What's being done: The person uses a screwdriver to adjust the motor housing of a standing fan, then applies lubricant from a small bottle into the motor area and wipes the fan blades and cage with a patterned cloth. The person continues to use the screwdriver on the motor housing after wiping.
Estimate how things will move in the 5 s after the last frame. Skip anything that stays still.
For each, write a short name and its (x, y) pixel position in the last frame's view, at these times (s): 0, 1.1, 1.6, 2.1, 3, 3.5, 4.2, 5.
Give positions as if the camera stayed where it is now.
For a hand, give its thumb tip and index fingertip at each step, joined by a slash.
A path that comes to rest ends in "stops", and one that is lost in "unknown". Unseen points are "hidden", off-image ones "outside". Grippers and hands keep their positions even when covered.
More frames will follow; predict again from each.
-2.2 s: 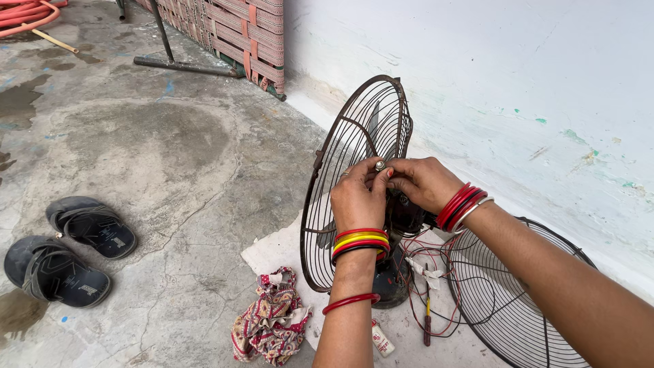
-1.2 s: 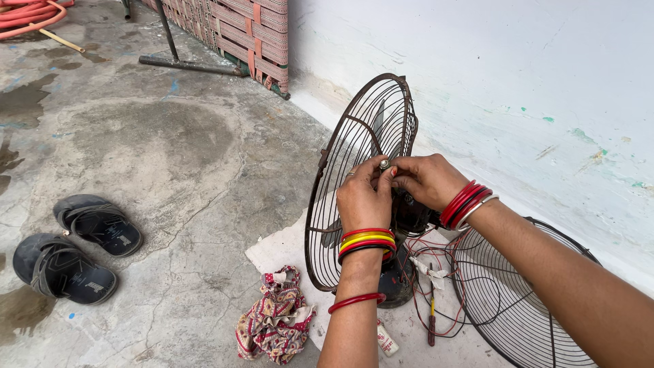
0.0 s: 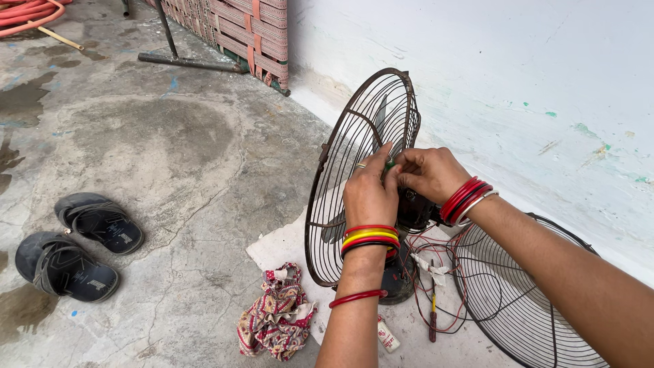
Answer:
left hand: (395, 166)/(389, 142) (404, 165)/(392, 155) (393, 171)/(397, 149) (389, 169)/(394, 148) (395, 165)/(393, 148) (399, 170)/(402, 147) (406, 163)/(404, 148) (407, 169)/(423, 150)

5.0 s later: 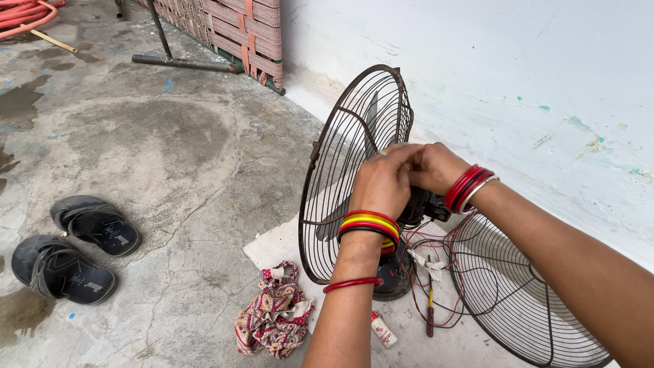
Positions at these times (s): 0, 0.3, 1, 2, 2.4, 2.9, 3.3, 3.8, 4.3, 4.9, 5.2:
green-handled screwdriver: (393, 161) (393, 161) (388, 159) (390, 158) (390, 161) (381, 155) (385, 156) (384, 158) (382, 160) (379, 163) (380, 165)
left hand: (402, 164)/(418, 145) (403, 164)/(401, 148) (398, 159)/(392, 147) (394, 163)/(390, 147) (392, 167)/(397, 143) (392, 159)/(383, 149) (394, 161)/(384, 151) (390, 163)/(384, 152) (384, 166)/(383, 146) (385, 165)/(381, 143) (390, 168)/(382, 145)

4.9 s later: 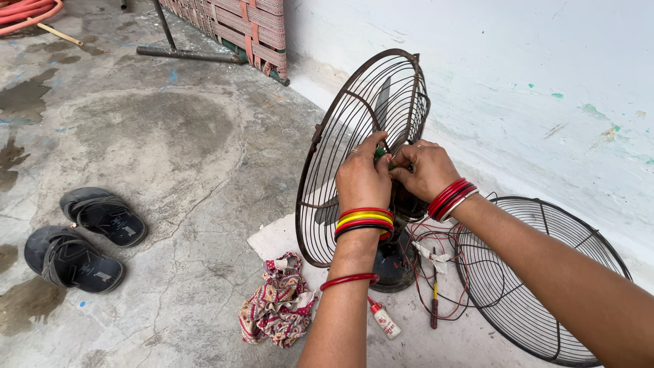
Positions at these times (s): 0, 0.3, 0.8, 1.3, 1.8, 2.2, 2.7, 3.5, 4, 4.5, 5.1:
green-handled screwdriver: (380, 153) (381, 155) (377, 167) (369, 165) (369, 171) (366, 169) (366, 168) (368, 168) (370, 166) stops
left hand: (386, 155)/(382, 133) (391, 158)/(383, 135) (393, 167)/(382, 164) (386, 164)/(378, 165) stops
right hand: (394, 173)/(398, 166) (397, 172)/(399, 163) (408, 171)/(410, 142) (405, 168)/(407, 144) (405, 168)/(407, 144) (404, 168)/(407, 144) (406, 167)/(406, 145) (405, 168)/(407, 146) (403, 175)/(389, 164) (403, 176)/(392, 167) (398, 177)/(387, 171)

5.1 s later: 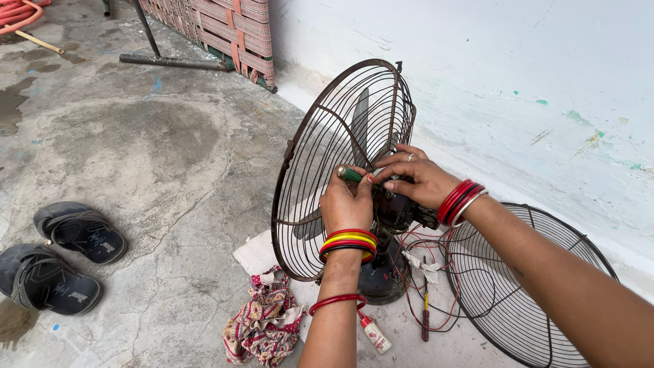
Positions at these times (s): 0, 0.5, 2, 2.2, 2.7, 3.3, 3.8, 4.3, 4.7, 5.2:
green-handled screwdriver: (353, 176) (362, 175) (368, 180) (361, 171) (364, 180) (357, 175) (361, 174) (351, 180) (371, 190) (386, 195)
left hand: (369, 176)/(362, 176) (378, 174)/(366, 175) (361, 182)/(374, 167) (368, 172)/(359, 154) (366, 180)/(367, 162) (370, 173)/(359, 164) (366, 178)/(363, 158) (358, 175)/(352, 178) (371, 196)/(366, 187) (386, 200)/(381, 196)
right hand: (384, 189)/(374, 183) (375, 184)/(364, 168) (377, 190)/(369, 183) (377, 189)/(372, 182) (374, 194)/(378, 182) (374, 190)/(378, 179) (376, 188)/(376, 182) (378, 165)/(373, 158) (395, 160)/(399, 133) (398, 166)/(394, 133)

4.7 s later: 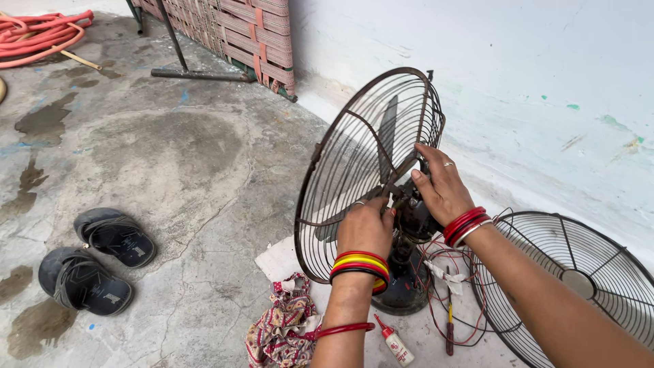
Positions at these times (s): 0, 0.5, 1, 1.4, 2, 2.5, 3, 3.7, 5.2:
green-handled screwdriver: (389, 202) (405, 208) (403, 208) (405, 209) hidden hidden hidden hidden hidden
black fan with wire cage: (380, 190) (382, 193) (390, 198) stops
left hand: (390, 209)/(384, 200) (405, 214)/(400, 209) (402, 213)/(394, 216) (400, 215)/(401, 210) (396, 211)/(398, 211) (392, 205)/(387, 208) (404, 215)/(395, 215) (395, 206)/(390, 206) (394, 208)/(388, 210)
right hand: (414, 172)/(419, 145) (418, 178)/(413, 145) (419, 182)/(411, 153) (416, 181)/(408, 155) (416, 182)/(407, 157) (414, 182)/(405, 159) (418, 186)/(411, 151) stops

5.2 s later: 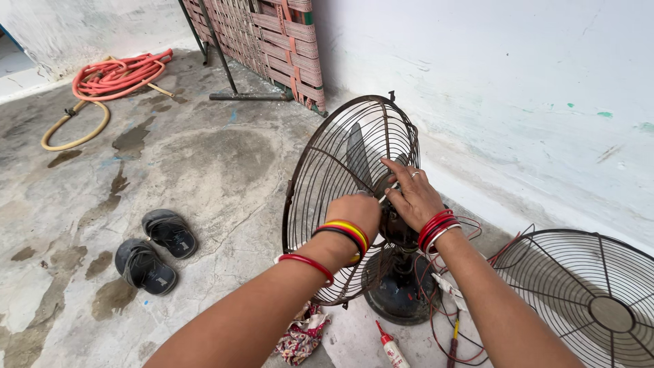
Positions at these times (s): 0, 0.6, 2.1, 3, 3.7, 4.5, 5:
right hand: (389, 193)/(385, 161) (389, 193)/(384, 162) (384, 205)/(389, 154) (380, 227)/(393, 161) stops

